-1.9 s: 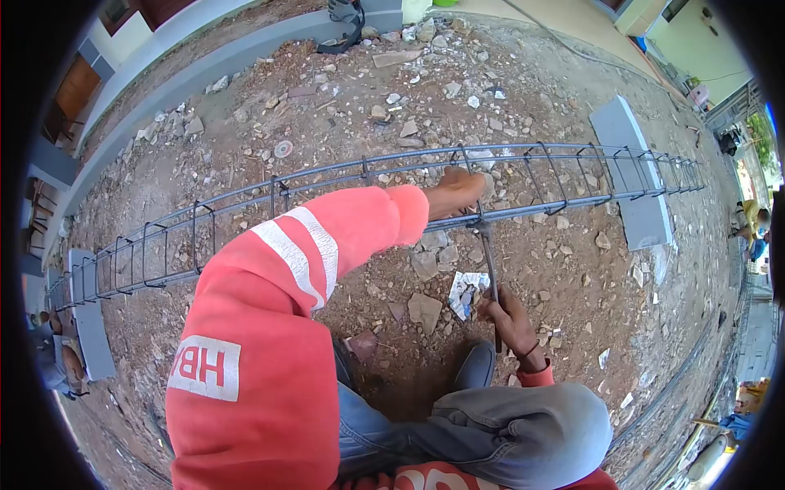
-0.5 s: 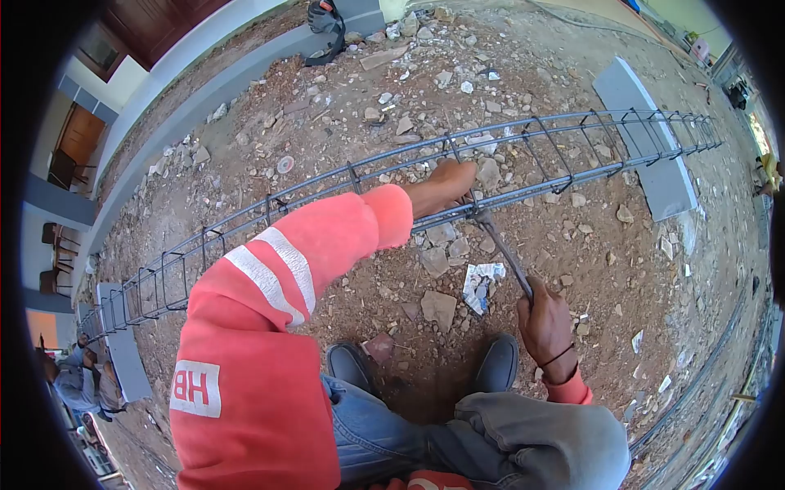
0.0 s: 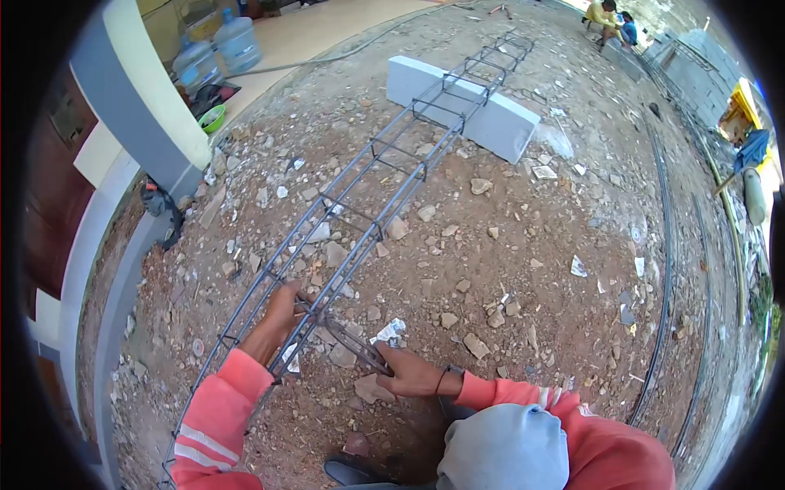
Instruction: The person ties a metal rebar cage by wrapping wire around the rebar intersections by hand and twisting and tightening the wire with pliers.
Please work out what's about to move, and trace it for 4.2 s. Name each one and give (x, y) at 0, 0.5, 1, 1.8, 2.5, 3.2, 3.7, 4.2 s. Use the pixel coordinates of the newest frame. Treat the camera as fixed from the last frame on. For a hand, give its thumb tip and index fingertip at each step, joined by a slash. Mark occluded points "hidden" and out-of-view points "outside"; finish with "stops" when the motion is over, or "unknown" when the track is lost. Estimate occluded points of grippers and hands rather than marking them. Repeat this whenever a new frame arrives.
long steel pincer pliers: (356, 345) (379, 345) (376, 348) (437, 302) stops
thin piece of tie wire: hidden hidden hidden (368, 384) (368, 355) hidden hidden hidden
left hand: (299, 281)/(311, 293) (306, 287)/(310, 296) (313, 288)/(322, 304) (306, 297)/(300, 311) (335, 366)/(337, 370) unknown
right hand: (375, 371)/(364, 377) (410, 353)/(365, 357) (362, 363)/(359, 378) (363, 373)/(357, 361) (396, 342)/(402, 345) unknown

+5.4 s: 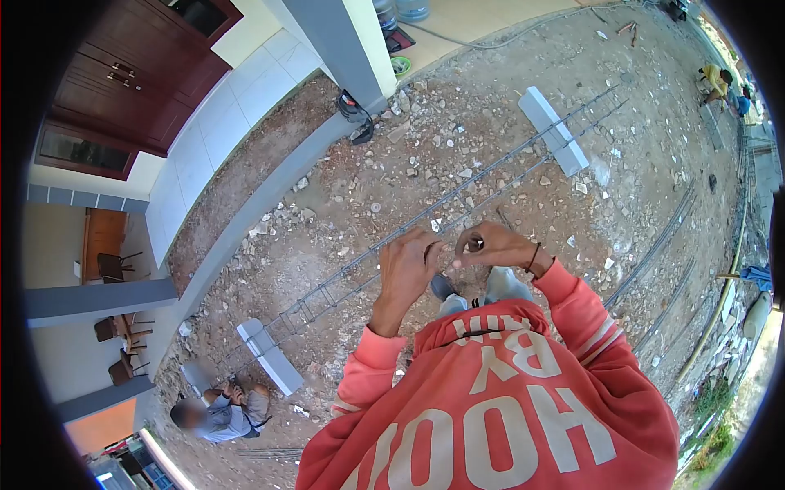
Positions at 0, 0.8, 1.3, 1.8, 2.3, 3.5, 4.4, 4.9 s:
thin piece of tie wire: (449, 254) (511, 157) (541, 118) (524, 108) (513, 144) (508, 138) (487, 181) (485, 176)
left hand: (437, 242)/(435, 242) (510, 161)/(502, 159) (541, 143)/(540, 140) (523, 116)/(519, 116) (506, 151)/(508, 145) (497, 148)/(501, 144) (478, 173)/(479, 178) (482, 172)/(481, 176)
right hand: (459, 232)/(472, 234) (514, 150)/(510, 157) (535, 80)/(533, 88) (531, 105)/(530, 111) (514, 141)/(522, 148) (517, 131)/(513, 128) (497, 187)/(494, 190) (490, 179)/(487, 181)

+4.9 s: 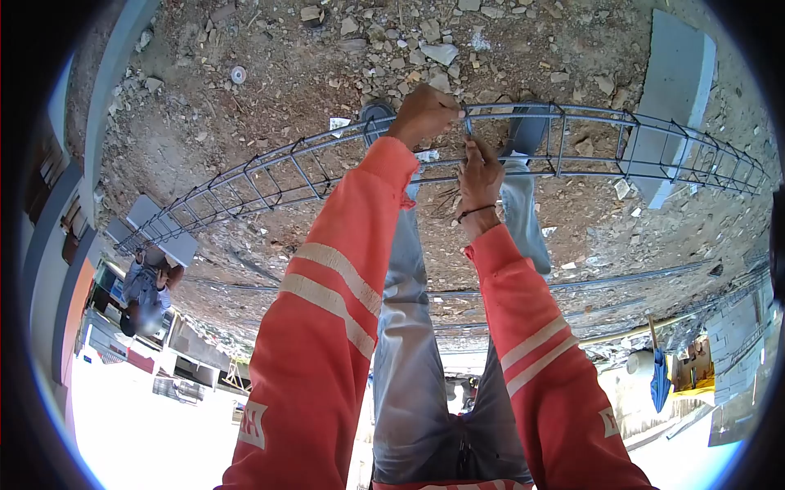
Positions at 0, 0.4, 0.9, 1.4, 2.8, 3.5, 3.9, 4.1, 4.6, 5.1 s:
thin piece of tie wire: (466, 127) (466, 122) (464, 123) (466, 120) (508, 104) (507, 108) (508, 107) (502, 100) (496, 106) (477, 113)
left hand: (465, 115)/(458, 118) (465, 111)/(459, 109) (462, 104)/(456, 101) (465, 99)/(456, 97) (470, 102)/(462, 104) (470, 101)/(462, 99) (470, 103)/(464, 103) (467, 99)/(459, 98) (475, 101)/(469, 99) (466, 106)/(462, 102)
right hand: (472, 144)/(462, 139) (468, 138)/(457, 139) (468, 138)/(462, 141) (470, 141)/(462, 141) (537, 88)/(546, 94) (533, 127)/(547, 124) (538, 121)/(548, 122) (523, 94)/(530, 92) (508, 142)/(512, 127) (478, 137)/(481, 129)

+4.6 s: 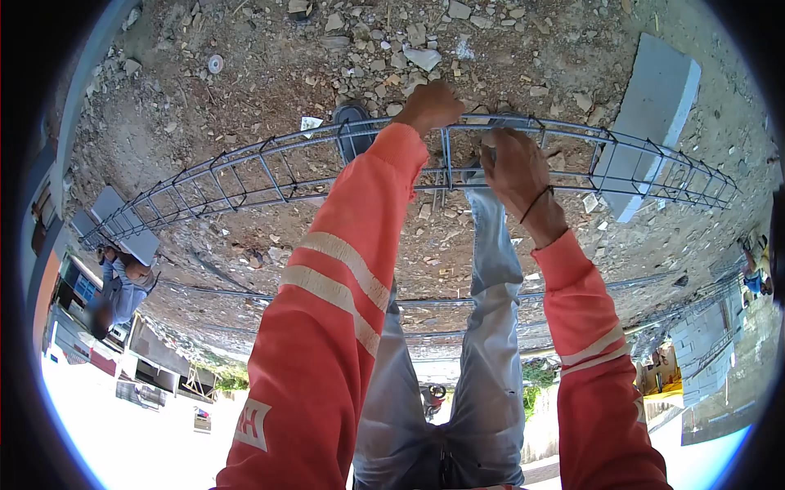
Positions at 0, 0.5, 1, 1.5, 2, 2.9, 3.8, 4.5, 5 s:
long steel pincer pliers: (440, 200) (440, 200) (440, 200) hidden hidden hidden hidden (455, 237) (512, 178)
thin piece of tie wire: (476, 115) (456, 121) (451, 127) (456, 135) (443, 131) (445, 122) stops
left hand: (455, 109)/(449, 106) (448, 112)/(443, 108) (441, 121)/(446, 117) (438, 129)/(444, 124) (446, 142)/(439, 130) (449, 123)/(421, 82) (432, 121)/(402, 102) (455, 145)/(431, 119) (476, 136)/(448, 118)
right hand: (488, 151)/(493, 136) (456, 145)/(460, 137) (450, 153)/(453, 159) (456, 162)/(470, 161) (447, 157)/(451, 134) (448, 122)/(441, 129) (428, 186)/(447, 184) (421, 202)/(422, 211) (534, 199)/(513, 174)

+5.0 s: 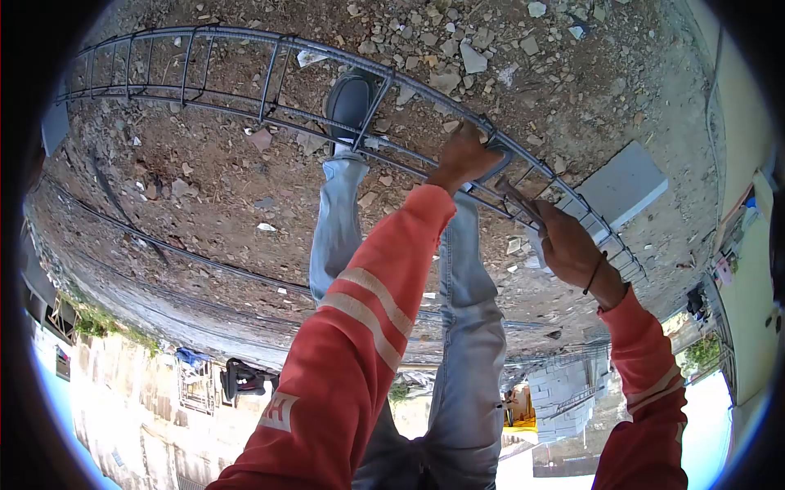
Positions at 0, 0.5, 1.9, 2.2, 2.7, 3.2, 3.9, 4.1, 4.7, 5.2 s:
long steel pincer pliers: (525, 208) (549, 134) (538, 138) (543, 116) (546, 120) (538, 124) (547, 115) stops
left hand: (504, 156)/(477, 126) (495, 137)/(474, 124) (498, 140)/(475, 126) (498, 136)/(473, 121) (505, 138)/(473, 123) (493, 141)/(473, 126) stops
right hand: (546, 235)/(537, 206) (572, 152)/(551, 118) (565, 167)/(552, 143) (587, 116)/(552, 87) (582, 117)/(563, 98) (578, 129)/(572, 121) (608, 103)/(581, 86) (601, 99)/(583, 87) stops

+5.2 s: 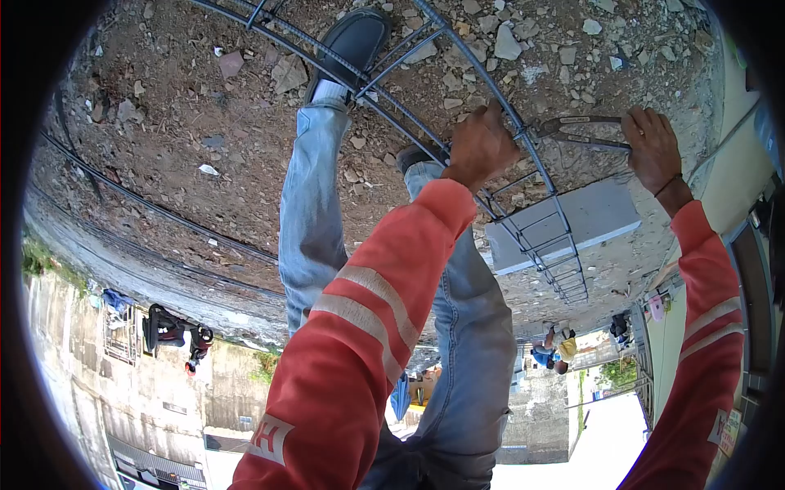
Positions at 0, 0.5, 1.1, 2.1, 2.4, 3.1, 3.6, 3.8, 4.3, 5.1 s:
long steel pincer pliers: (590, 132) (587, 137) (592, 137) (590, 182) (586, 186) (565, 207) (533, 212) (532, 211) (607, 246) (611, 277)
thin piece of tie wire: (525, 129) (525, 131) (519, 130) (526, 132) (534, 133) (558, 137) hidden hidden hidden hidden
thin piece of tie wire: hidden hidden hidden hidden hidden hidden hidden (549, 27) (649, 179) (449, 247)
left hand: (505, 137)/(494, 113) (507, 134)/(496, 113) (514, 133)/(495, 108) (496, 141)/(476, 111) (506, 181)/(504, 166) (529, 140)/(533, 126) (547, 47)/(589, 54) (525, 42)/(551, 43) (642, 181)/(652, 181) (474, 251)/(457, 252)
right hand: (638, 139)/(628, 120) (644, 156)/(626, 129) (643, 156)/(644, 125) (623, 245)/(611, 229) (604, 224)/(602, 227) (566, 249)/(551, 238) (500, 231)/(506, 230) (498, 245)/(513, 237) (604, 257)/(596, 233) (435, 263)/(398, 270)

